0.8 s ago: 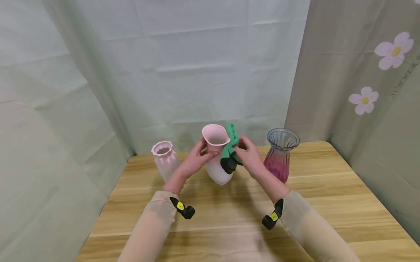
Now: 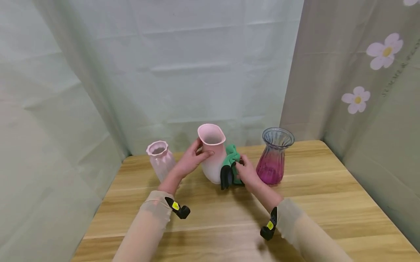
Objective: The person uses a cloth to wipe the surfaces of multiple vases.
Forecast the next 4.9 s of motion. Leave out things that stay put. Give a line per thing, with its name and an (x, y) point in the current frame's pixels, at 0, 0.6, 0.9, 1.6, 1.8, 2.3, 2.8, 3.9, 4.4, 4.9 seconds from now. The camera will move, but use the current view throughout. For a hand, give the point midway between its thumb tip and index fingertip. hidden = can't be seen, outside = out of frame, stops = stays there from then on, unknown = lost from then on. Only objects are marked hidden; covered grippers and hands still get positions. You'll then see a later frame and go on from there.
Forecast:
green and black cloth: (230, 164) (230, 165) (226, 155) (224, 152) (225, 157) (230, 169) (229, 166) (234, 150) (241, 153) (241, 155)
right hand: (226, 160) (227, 161) (223, 148) (220, 146) (223, 152) (228, 167) (227, 161) (232, 144) (240, 148) (240, 150)

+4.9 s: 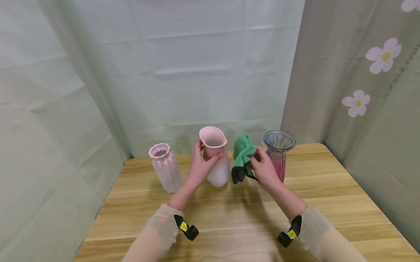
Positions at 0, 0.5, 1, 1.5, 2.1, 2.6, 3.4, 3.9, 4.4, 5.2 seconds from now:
green and black cloth: (242, 157) (243, 157) (242, 157) (233, 153) (226, 151) (226, 153) (230, 168) (228, 160) (228, 148) (228, 164)
right hand: (241, 152) (242, 152) (241, 151) (231, 145) (221, 143) (221, 143) (227, 161) (224, 152) (224, 140) (225, 157)

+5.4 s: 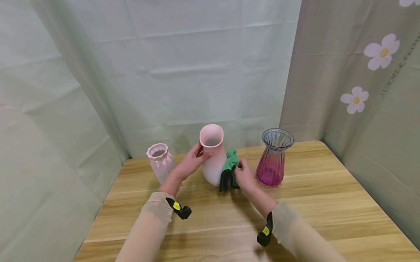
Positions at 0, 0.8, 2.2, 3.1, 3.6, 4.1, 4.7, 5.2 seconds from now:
green and black cloth: (229, 168) (226, 156) (241, 152) (241, 154) (241, 154) (227, 148) (229, 159) (232, 168)
right hand: (226, 163) (223, 149) (240, 146) (240, 147) (239, 146) (223, 140) (226, 153) (229, 163)

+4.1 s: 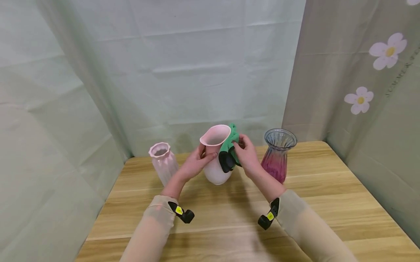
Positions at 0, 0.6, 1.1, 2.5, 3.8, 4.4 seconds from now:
green and black cloth: (229, 148) (231, 159) (234, 168) (229, 147) (233, 167) (229, 152)
right hand: (225, 139) (228, 153) (231, 163) (227, 140) (231, 162) (227, 146)

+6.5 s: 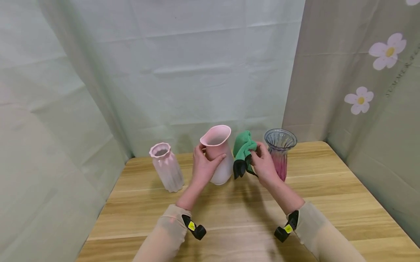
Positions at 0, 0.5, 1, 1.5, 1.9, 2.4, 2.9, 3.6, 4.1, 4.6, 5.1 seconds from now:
green and black cloth: (243, 153) (243, 153) (241, 151) (230, 147) (230, 148) (234, 160) (235, 166) (234, 147) (231, 147) (230, 155) (235, 167)
right hand: (243, 148) (243, 148) (240, 144) (227, 139) (226, 140) (230, 154) (233, 160) (231, 140) (228, 139) (227, 149) (232, 163)

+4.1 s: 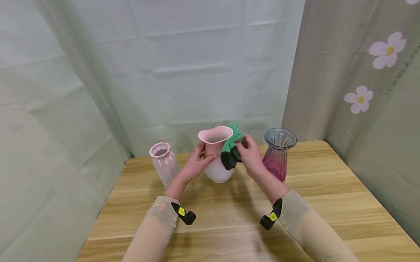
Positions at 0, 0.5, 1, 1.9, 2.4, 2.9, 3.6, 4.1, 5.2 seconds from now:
green and black cloth: (231, 146) (230, 155) (235, 167) (231, 148) (237, 147) (243, 150) (244, 151) (243, 151) (230, 146)
right hand: (228, 138) (227, 148) (232, 163) (229, 141) (235, 140) (243, 145) (243, 146) (242, 146) (225, 136)

